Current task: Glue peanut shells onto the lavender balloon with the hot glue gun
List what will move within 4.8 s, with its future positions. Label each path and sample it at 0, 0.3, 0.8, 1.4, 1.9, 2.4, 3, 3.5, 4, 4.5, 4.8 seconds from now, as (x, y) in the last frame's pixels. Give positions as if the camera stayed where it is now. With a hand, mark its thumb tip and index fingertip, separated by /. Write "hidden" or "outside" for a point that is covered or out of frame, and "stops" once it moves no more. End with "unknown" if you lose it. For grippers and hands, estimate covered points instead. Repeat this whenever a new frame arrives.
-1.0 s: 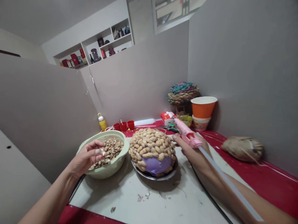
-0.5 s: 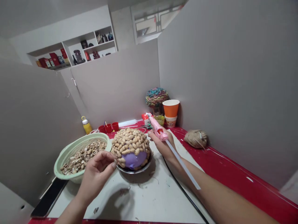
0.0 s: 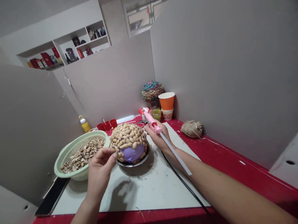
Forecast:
pink hot glue gun: (152, 122) (152, 122) (151, 122) (151, 123) (151, 123) (152, 124) (151, 124) (152, 124) (160, 127) (150, 161) (156, 164)
peanut shell half: (117, 152) (120, 151) (120, 150) (119, 152) (121, 152) (122, 151) (122, 152) (123, 153) (121, 154) (135, 167) (140, 171)
left hand: (117, 153)/(114, 153) (119, 152)/(117, 152) (119, 151)/(118, 150) (117, 153)/(118, 152) (118, 154)/(118, 151) (119, 154)/(119, 152) (121, 155)/(118, 151) (119, 156)/(119, 158) (115, 164)/(115, 162) (127, 177)/(130, 177) (133, 176)/(136, 181)
right hand: (145, 126)/(148, 128) (145, 126)/(148, 128) (144, 127)/(148, 129) (145, 128)/(149, 130) (145, 127)/(148, 130) (145, 128)/(149, 130) (144, 128)/(148, 130) (144, 129)/(147, 130) (144, 132)/(146, 133) (131, 164)/(136, 169) (135, 168)/(141, 173)

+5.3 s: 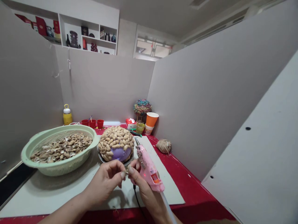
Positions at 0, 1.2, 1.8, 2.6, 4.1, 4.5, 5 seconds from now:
pink hot glue gun: (149, 169) (166, 163) (156, 194) (193, 188) (196, 197) (182, 194) (167, 155)
peanut shell half: (127, 172) hidden (144, 162) (144, 162) (160, 174) (158, 193) (135, 179)
left hand: (128, 174)/(125, 179) (135, 175)/(127, 187) (138, 183)/(126, 195) (142, 189)/(131, 204) (164, 180)/(156, 172) (158, 194)/(148, 185) (138, 187)/(133, 177)
right hand: (129, 166)/(131, 172) (150, 162)/(148, 162) (140, 188)/(141, 187) (173, 176)/(175, 181) (178, 189)/(174, 188) (162, 191)/(158, 190) (151, 154)/(150, 157)

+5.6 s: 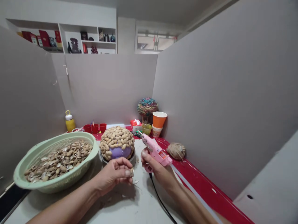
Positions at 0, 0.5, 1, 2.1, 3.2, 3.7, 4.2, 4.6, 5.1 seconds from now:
pink hot glue gun: (155, 151) (150, 162) (140, 164) (147, 167) (144, 170) (142, 166) (146, 166) (145, 167) (143, 165)
peanut shell half: (132, 170) (135, 170) (125, 176) (126, 171) (130, 177) (140, 195) (143, 202) (133, 180) (130, 171)
left hand: (133, 174)/(130, 168) (135, 171)/(132, 168) (125, 173)/(123, 171) (125, 173)/(121, 170) (130, 178)/(126, 177) (129, 173)/(126, 174) (143, 209)/(147, 210) (130, 184)/(133, 184) (126, 178)/(128, 176)
right hand: (143, 151)/(145, 158) (136, 167)/(138, 166) (127, 172)/(132, 172) (133, 172)/(134, 171) (132, 175)/(134, 174) (133, 172)/(138, 173) (136, 169)/(143, 171) (134, 172)/(140, 172) (133, 172)/(136, 173)

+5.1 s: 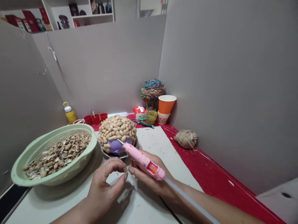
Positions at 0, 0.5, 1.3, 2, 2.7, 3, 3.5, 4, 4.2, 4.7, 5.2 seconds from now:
pink hot glue gun: (143, 161) (146, 159) (147, 160) (147, 159) (147, 159) (148, 159) (148, 160) (144, 173) (143, 177) stops
peanut shell half: (128, 169) (127, 166) (128, 168) (128, 168) (129, 167) (129, 167) (125, 164) (115, 155) stops
left hand: (124, 174)/(126, 173) (128, 172)/(124, 165) (127, 173)/(126, 169) (127, 173)/(126, 168) (129, 173)/(126, 170) (129, 172)/(126, 170) (124, 167)/(122, 165) (113, 158)/(111, 154) (113, 158)/(111, 154) (113, 160)/(113, 156) (113, 160)/(113, 156)
right hand: (131, 169)/(136, 169) (131, 166)/(134, 167) (130, 168)/(134, 167) (129, 168)/(134, 168) (129, 167)/(134, 168) (130, 167)/(135, 168) (132, 167)/(135, 168) (132, 180)/(143, 179) (130, 182)/(144, 182) stops

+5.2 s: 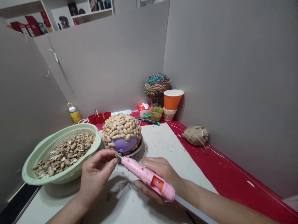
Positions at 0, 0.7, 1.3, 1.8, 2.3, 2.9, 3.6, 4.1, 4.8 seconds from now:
peanut shell half: (117, 156) (116, 155) (115, 153) (113, 153) (112, 152) (112, 151) (115, 153) (116, 155) (113, 153)
left hand: (117, 159)/(117, 156) (117, 160)/(115, 155) (117, 159)/(113, 154) (115, 159)/(111, 153) (113, 158)/(109, 152) (112, 157)/(108, 152) (114, 159)/(113, 154) (112, 162)/(113, 156) (110, 161)/(109, 154)

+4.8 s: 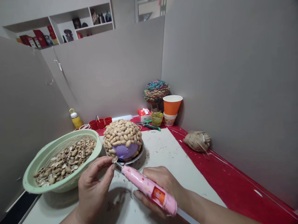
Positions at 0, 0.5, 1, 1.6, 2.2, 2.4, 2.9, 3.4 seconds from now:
pink hot glue gun: (148, 189) (148, 188) (148, 186) (147, 185) (150, 181) (160, 166) (145, 118) (143, 125)
peanut shell half: (115, 160) (114, 159) (113, 158) (113, 158) (103, 155) (97, 150) (109, 155) (111, 152)
left hand: (111, 167)/(111, 160) (113, 167)/(111, 161) (113, 164)/(110, 159) (114, 163)/(110, 159) (103, 160)/(99, 155) (96, 156)/(92, 151) (111, 158)/(109, 157) (113, 153)/(112, 154)
right hand: (136, 190)/(152, 193) (135, 188)/(152, 193) (135, 186)/(153, 192) (135, 185)/(151, 192) (139, 178)/(154, 187) (146, 164)/(152, 171) (135, 122)/(139, 124) (135, 129)/(139, 133)

